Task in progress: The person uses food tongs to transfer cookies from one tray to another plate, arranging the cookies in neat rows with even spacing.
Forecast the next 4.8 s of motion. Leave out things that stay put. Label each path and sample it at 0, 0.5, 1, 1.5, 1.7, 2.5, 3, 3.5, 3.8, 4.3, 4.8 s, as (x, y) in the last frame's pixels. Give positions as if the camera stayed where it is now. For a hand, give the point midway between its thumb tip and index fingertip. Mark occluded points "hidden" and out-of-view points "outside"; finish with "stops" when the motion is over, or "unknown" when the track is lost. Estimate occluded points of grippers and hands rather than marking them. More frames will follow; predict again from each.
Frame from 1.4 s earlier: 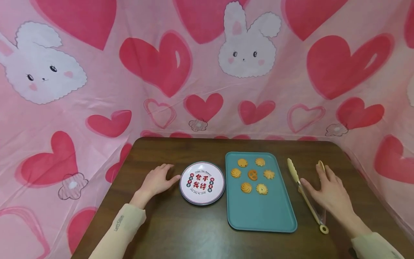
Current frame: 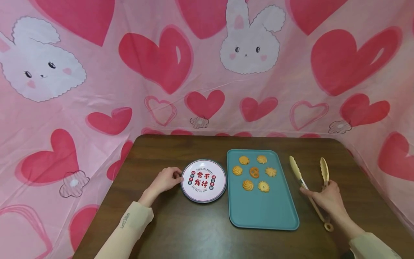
metal tongs with yellow tips: (315, 190) (316, 188) (316, 184) (303, 166) (296, 163) (276, 163) (272, 165) (271, 165) stops
right hand: (319, 186) (317, 184) (315, 183) (301, 169) (294, 164) (269, 162) (264, 167) (263, 167) (263, 167) (263, 166) (262, 163)

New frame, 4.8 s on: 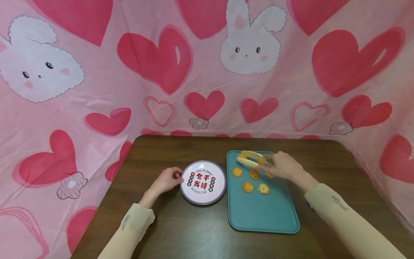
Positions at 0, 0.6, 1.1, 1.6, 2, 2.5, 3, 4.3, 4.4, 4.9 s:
metal tongs with yellow tips: (269, 164) (260, 162) (249, 163) (238, 164) (228, 168) (223, 172) (223, 172) (245, 162) (250, 161) (270, 163)
round golden cookie: (243, 156) (232, 155) (221, 159) (209, 162) (201, 166) (196, 170) stops
right hand: (262, 164) (252, 162) (241, 167) (229, 171) (219, 172) (214, 175) (214, 175) (237, 162) (241, 161) (263, 162)

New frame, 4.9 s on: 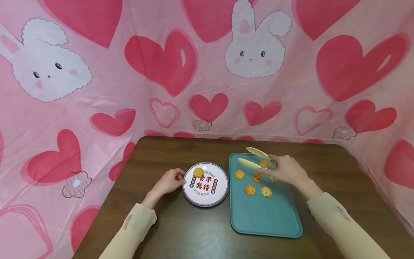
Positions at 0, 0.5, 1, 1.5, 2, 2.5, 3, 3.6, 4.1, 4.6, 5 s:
metal tongs with yellow tips: (273, 166) (288, 171) (291, 174) (290, 174) (290, 174) (290, 174) (289, 173) (281, 170) (268, 166) (256, 167) (248, 169)
golden swirl cookie: (265, 164) (265, 164) (265, 164) (265, 164) (265, 163) (265, 162) (264, 161) (255, 157) (242, 157) (228, 161) (220, 165)
right hand: (266, 165) (282, 170) (287, 172) (285, 172) (285, 172) (284, 172) (284, 171) (273, 168) (260, 168) (249, 172) (240, 175)

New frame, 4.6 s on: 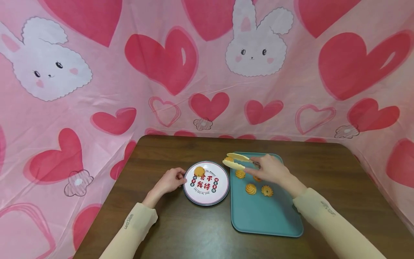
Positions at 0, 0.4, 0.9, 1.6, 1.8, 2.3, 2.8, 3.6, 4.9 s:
metal tongs with yellow tips: (257, 166) (248, 168) (241, 172) (239, 173) (239, 173) (239, 174) (238, 175) (248, 171) (288, 177)
golden swirl cookie: (229, 160) (221, 164) (215, 168) (213, 170) stops
right hand: (249, 171) (241, 174) (232, 174) (230, 176) (230, 175) (230, 175) (230, 176) (238, 172) (282, 175)

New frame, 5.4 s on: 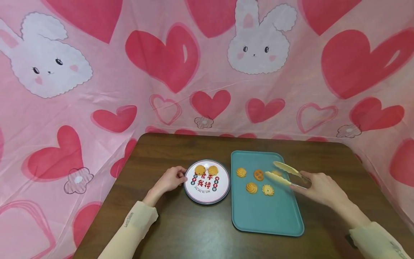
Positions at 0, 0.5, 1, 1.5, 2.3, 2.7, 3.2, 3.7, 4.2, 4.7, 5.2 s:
metal tongs with yellow tips: (304, 185) (306, 188) (305, 188) (305, 188) (304, 185) (296, 179) (278, 174) (261, 172) (245, 173) (230, 178) (223, 180)
golden flower-shaped cookie: (276, 174) (276, 174) (276, 174) (276, 174) (273, 170) (265, 167) (247, 164) (230, 163) (215, 167) (201, 175) (195, 178)
right hand: (296, 184) (298, 186) (299, 185) (299, 185) (296, 182) (287, 177) (269, 174) (252, 172) (235, 175) (221, 180) (213, 183)

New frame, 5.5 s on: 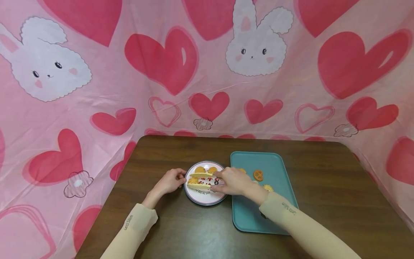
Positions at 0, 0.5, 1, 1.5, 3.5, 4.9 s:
metal tongs with yellow tips: (221, 181) (221, 182) (221, 182) (222, 181) (283, 178) (288, 182)
right hand: (212, 186) (211, 186) (211, 186) (212, 184) (275, 175) (281, 181)

